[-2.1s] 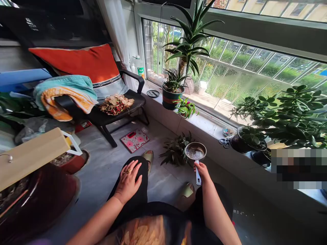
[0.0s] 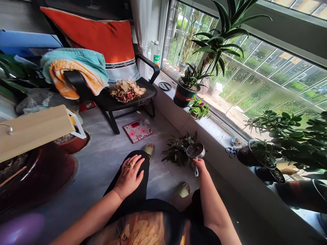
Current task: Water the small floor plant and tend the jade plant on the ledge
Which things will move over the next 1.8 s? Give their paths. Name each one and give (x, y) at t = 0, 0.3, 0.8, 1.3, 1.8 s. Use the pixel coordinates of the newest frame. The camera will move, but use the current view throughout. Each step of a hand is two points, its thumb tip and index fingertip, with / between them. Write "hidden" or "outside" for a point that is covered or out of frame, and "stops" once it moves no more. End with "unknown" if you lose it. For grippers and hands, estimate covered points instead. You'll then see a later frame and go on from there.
small metal saucepan with white handle: (196, 152) (195, 150) (192, 145) (190, 145) (199, 151)
right hand: (192, 159)/(194, 161) (191, 158)/(191, 159) (190, 157)/(189, 155) (190, 158)/(190, 156) (193, 157)/(195, 162)

